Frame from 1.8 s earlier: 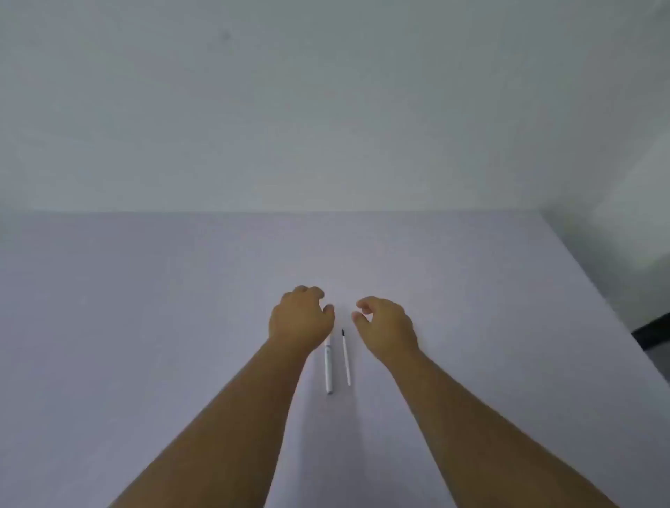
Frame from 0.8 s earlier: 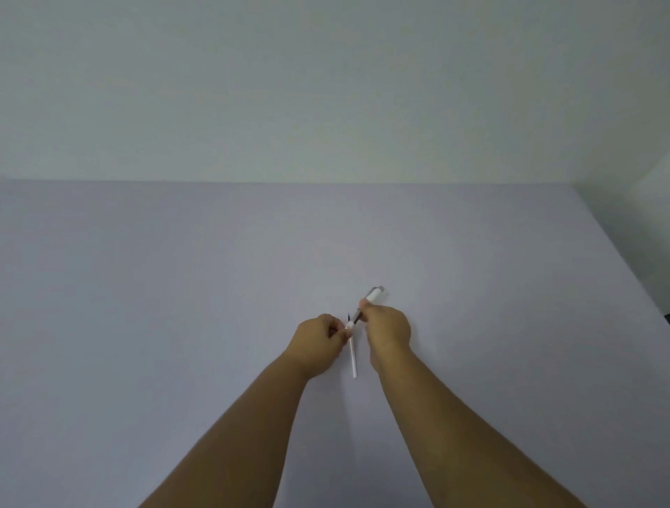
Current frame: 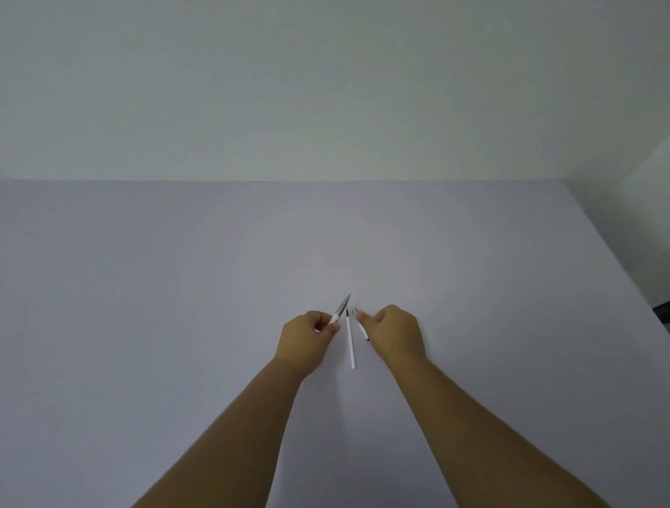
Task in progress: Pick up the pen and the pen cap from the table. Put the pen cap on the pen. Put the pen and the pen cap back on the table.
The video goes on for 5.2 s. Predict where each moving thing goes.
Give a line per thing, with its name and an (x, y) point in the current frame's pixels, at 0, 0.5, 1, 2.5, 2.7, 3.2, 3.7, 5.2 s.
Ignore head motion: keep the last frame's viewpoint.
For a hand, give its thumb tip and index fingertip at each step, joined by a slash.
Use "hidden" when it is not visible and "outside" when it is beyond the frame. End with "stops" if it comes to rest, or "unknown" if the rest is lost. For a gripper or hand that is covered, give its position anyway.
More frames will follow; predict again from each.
white pen barrel: (333, 322) (344, 314) (346, 317) (339, 326) (340, 326) (337, 324) (332, 322) (339, 329)
silver pen tip section: (343, 305) (357, 300) (361, 305) (358, 320) (361, 319) (368, 304) (393, 284) (375, 332)
clear ink refill with dark tip: hidden hidden hidden hidden hidden hidden (356, 360) (404, 339)
left hand: (335, 319)/(334, 321) (343, 311)/(350, 317) (347, 312)/(346, 319) (339, 316)/(340, 321) (340, 318)/(339, 322) (339, 315)/(337, 325) (336, 316)/(345, 315) (339, 326)/(340, 319)
right hand: (356, 309)/(375, 328) (354, 295)/(350, 299) (356, 300)/(360, 308) (355, 315)/(357, 319) (354, 309)/(357, 317) (365, 312)/(362, 301) (387, 289)/(388, 290) (405, 316)/(402, 329)

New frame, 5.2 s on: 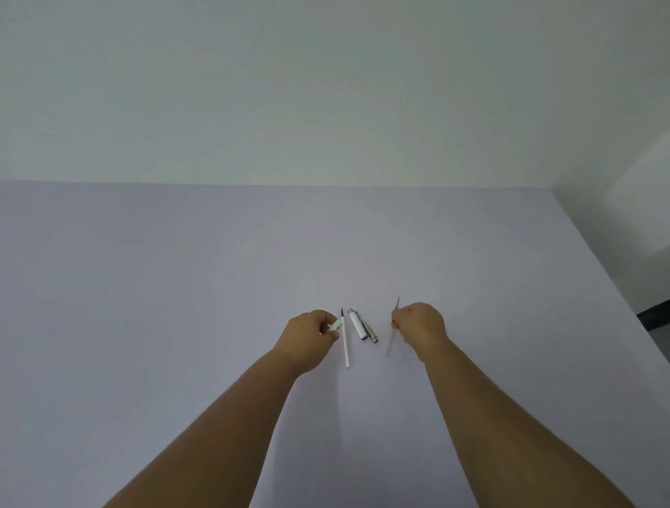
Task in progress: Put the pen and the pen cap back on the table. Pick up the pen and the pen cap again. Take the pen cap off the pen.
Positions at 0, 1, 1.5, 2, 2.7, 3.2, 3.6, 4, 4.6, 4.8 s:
white pen barrel: (334, 327) (319, 323) (315, 333) (330, 330) stops
silver pen tip section: (371, 332) (371, 332) (371, 332) (371, 332) (371, 332) (371, 332) (374, 317) (368, 292) (354, 303) (349, 307)
white ink refill: (345, 338) (345, 338) (346, 312) (359, 304) (347, 315) (342, 316) (342, 317) (345, 314) (341, 320) hidden
clear ink refill with dark tip: (393, 327) (391, 342) (391, 350) stops
left hand: (334, 324)/(335, 318) (321, 323)/(320, 317) (316, 338)/(313, 332) (332, 334)/(332, 330) (336, 334)/(332, 329) (330, 336)/(328, 330) (330, 336)/(328, 330) (332, 334)/(330, 329) (333, 335)/(333, 332) (336, 334)/(338, 332)
right hand: (398, 316)/(395, 328) (353, 325)/(357, 333) (345, 326)/(344, 331) (347, 318)/(345, 322) (377, 306)/(372, 308) (381, 329)/(378, 316) (377, 320)/(379, 322) (365, 295)/(364, 293) (348, 308)/(345, 300) (344, 314)/(340, 308)

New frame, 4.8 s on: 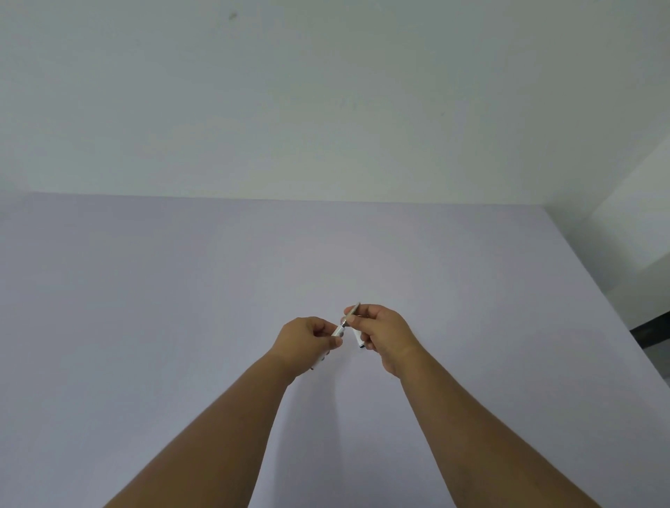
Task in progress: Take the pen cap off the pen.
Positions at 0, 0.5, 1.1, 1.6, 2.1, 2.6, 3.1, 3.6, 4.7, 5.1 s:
white pen barrel: (335, 334) (337, 332) (340, 331) (341, 327) (342, 329) (341, 326) (336, 329) (336, 327) (341, 325) (344, 324)
right hand: (347, 320)/(343, 315) (342, 314)/(342, 317) (345, 307)/(353, 323) (345, 303)/(352, 316) (347, 305)/(350, 315) (346, 307)/(349, 317) (348, 313)/(350, 323) (343, 309)/(346, 316) (347, 303)/(347, 312) (350, 303)/(353, 312)

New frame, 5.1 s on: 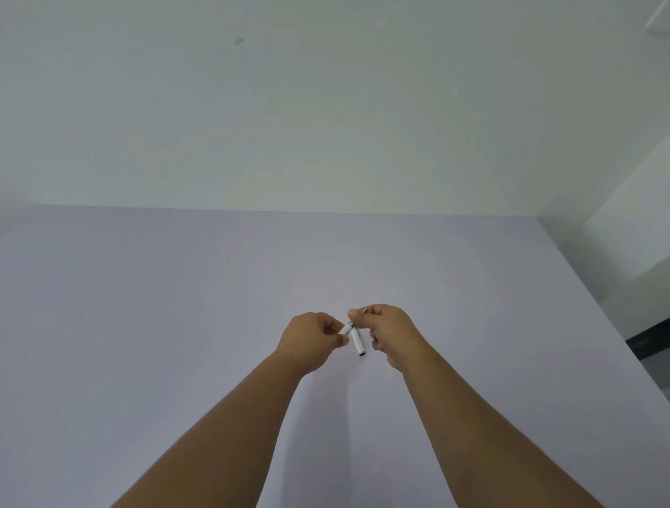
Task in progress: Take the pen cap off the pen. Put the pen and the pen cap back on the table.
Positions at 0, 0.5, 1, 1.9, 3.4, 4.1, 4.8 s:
white pen barrel: (343, 331) (344, 329) (344, 331) (330, 357) (338, 368) stops
white pen cap with clip: (357, 341) (357, 341) (357, 341) (350, 321) (337, 326) stops
silver pen tip section: (359, 317) (357, 314) (357, 316) (336, 319) hidden hidden hidden
clear ink refill with dark tip: (389, 363) (389, 363) (389, 363) hidden (387, 352) (361, 357) (362, 356)
left hand: (344, 335)/(343, 331) (345, 334)/(345, 333) (347, 335)/(347, 337) (336, 340)/(336, 343) (340, 354)/(338, 353) (342, 352)/(337, 357) (342, 351)/(336, 358)
right hand: (349, 311)/(352, 320) (349, 312)/(350, 315) (347, 313)/(351, 317) (350, 321)/(354, 336) (392, 350)/(395, 358) (361, 352)/(363, 360) (360, 348)/(364, 361)

